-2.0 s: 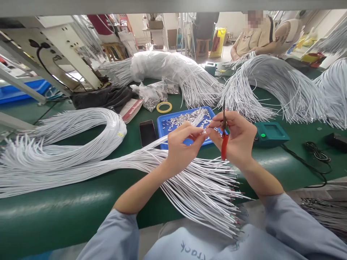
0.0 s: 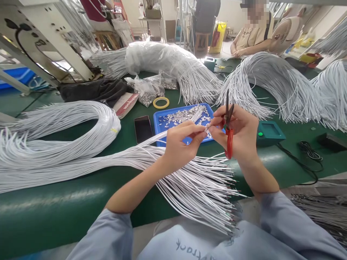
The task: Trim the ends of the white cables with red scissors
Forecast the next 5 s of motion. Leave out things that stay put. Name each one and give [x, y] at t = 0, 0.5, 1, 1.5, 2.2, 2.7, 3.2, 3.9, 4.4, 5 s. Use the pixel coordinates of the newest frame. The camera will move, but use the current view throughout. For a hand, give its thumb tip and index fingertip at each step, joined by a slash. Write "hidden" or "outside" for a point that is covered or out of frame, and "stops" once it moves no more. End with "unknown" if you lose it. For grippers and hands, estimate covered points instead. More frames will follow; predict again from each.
red-handled scissors: [228, 128] [226, 132] [226, 134] [232, 121] [233, 125] [230, 123] [214, 117] [227, 105] [249, 101] [266, 96]
single white cable: [205, 129] [204, 130] [204, 130] [203, 128] [205, 130] [204, 130] [202, 131] [184, 126] hidden hidden
single white cable: hidden hidden hidden hidden hidden hidden hidden hidden [182, 126] [206, 129]
left hand: [208, 132]/[209, 136] [206, 131]/[203, 137] [208, 132]/[204, 138] [206, 132]/[206, 139] [207, 134]/[207, 138] [206, 132]/[202, 137] [207, 133]/[207, 137] [182, 130]/[182, 130] [183, 132]/[179, 128] [204, 132]/[200, 139]
right hand: [209, 129]/[212, 119] [208, 131]/[212, 122] [208, 131]/[212, 125] [208, 125]/[213, 115] [205, 132]/[215, 120] [204, 130]/[212, 118] [209, 119]/[204, 113] [219, 103]/[218, 99] [232, 100]/[236, 93] [247, 89]/[254, 85]

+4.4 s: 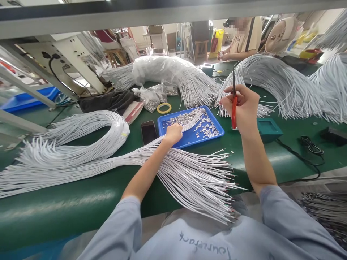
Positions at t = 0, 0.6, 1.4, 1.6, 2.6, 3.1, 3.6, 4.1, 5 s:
red-handled scissors: [234, 101] [247, 96] [215, 121] [213, 121] [208, 124] [201, 129] [213, 125] stops
single white cable: [183, 128] [203, 128] [194, 124] [194, 126] [189, 123] [187, 125] [194, 127] [196, 126] [192, 122]
left hand: [184, 133]/[181, 130] [201, 131]/[198, 138] [201, 128]/[200, 130] [200, 129]/[200, 132] [188, 123]/[193, 127] [189, 122]/[193, 129] [193, 128]/[196, 134] [199, 131]/[198, 134] [192, 126]/[197, 127]
right hand: [220, 101]/[223, 95] [231, 91]/[236, 87] [196, 129]/[201, 115] [194, 130]/[199, 116] [197, 125]/[195, 114] [193, 133]/[189, 121] [194, 128]/[198, 118] [195, 129]/[199, 118] [196, 126]/[198, 114]

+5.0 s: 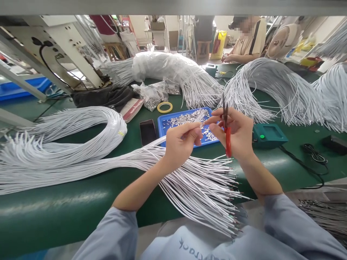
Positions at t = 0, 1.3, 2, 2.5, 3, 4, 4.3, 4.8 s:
red-handled scissors: [226, 127] [210, 132] [220, 121] [231, 129] [229, 129] [230, 123] [227, 127] [226, 129]
single white cable: [201, 126] [196, 126] [173, 124] [206, 131] [206, 131] [205, 130] stops
left hand: [201, 130]/[206, 131] [200, 130]/[206, 131] [178, 114]/[184, 117] [208, 135]/[208, 138] [209, 134]/[208, 138] [207, 131]/[206, 138] [203, 132]/[205, 141] [205, 132]/[202, 137]
right hand: [205, 129]/[209, 117] [202, 136]/[197, 124] [209, 121]/[207, 115] [208, 130]/[213, 121] [208, 131]/[210, 120] [209, 127]/[212, 117] [206, 130]/[210, 120] [207, 130]/[210, 119]

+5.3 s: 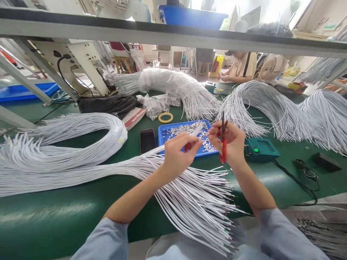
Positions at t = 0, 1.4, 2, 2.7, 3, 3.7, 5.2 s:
red-handled scissors: [223, 139] [224, 119] [224, 120] [227, 120] [228, 121] [229, 121] [229, 138]
single white cable: [201, 140] [182, 139] hidden hidden hidden hidden hidden
single white cable: hidden hidden [182, 139] [188, 137] [190, 132] [196, 127] [205, 142]
left hand: [202, 141]/[199, 145] [182, 144]/[179, 140] [181, 146]/[179, 142] [187, 137]/[182, 144] [188, 131]/[186, 137] [194, 131]/[193, 134] [207, 146]/[212, 153]
right hand: [207, 136]/[210, 128] [214, 119]/[216, 113] [212, 118]/[215, 114] [215, 117]/[219, 112] [215, 116]/[220, 112] [215, 117]/[220, 113] [210, 141]/[215, 132]

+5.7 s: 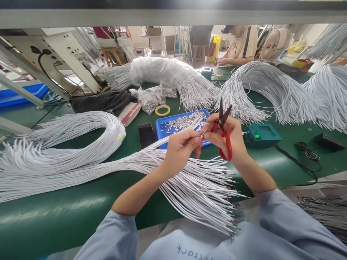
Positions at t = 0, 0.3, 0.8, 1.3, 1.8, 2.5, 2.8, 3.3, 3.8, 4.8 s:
red-handled scissors: [224, 130] [220, 128] [219, 127] [219, 125] [219, 127] [218, 126] [218, 126] [224, 126] [223, 131] [221, 125]
single white cable: [202, 136] [199, 134] [199, 129] [200, 131] [200, 130] [198, 130] [199, 130] [198, 130] [196, 127] [188, 134]
left hand: [205, 138]/[202, 148] [201, 134]/[200, 145] [205, 133]/[203, 137] [204, 134]/[202, 136] [206, 134]/[204, 136] [200, 131]/[202, 138] [202, 130]/[202, 138] [201, 132]/[202, 136] [199, 129]/[200, 134] [198, 125]/[198, 134]
right hand: [200, 138]/[206, 123] [198, 137]/[204, 122] [197, 134]/[204, 121] [199, 135]/[203, 120] [199, 135]/[203, 120] [199, 134]/[202, 120] [198, 134]/[203, 120] [206, 127]/[207, 120] [207, 132]/[202, 125] [206, 128]/[204, 118]

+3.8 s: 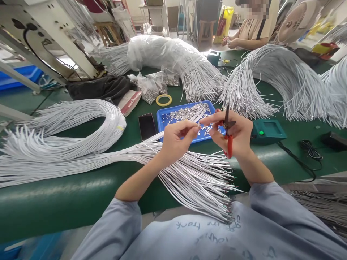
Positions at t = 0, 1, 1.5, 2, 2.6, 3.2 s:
red-handled scissors: [227, 132] [226, 126] [207, 128] [206, 129] [206, 130] [224, 127]
single white cable: [198, 126] [190, 132] [191, 122] [193, 125] [193, 125] [199, 125]
left hand: [201, 128]/[202, 133] [200, 123]/[200, 132] [193, 121]/[197, 127] [197, 126]/[204, 127] [195, 126]/[199, 129] [202, 133]/[201, 133]
right hand: [210, 131]/[205, 125] [208, 126]/[208, 117] [200, 133]/[196, 119] [198, 135]/[193, 120] [199, 133]/[192, 122] [203, 128]/[207, 117]

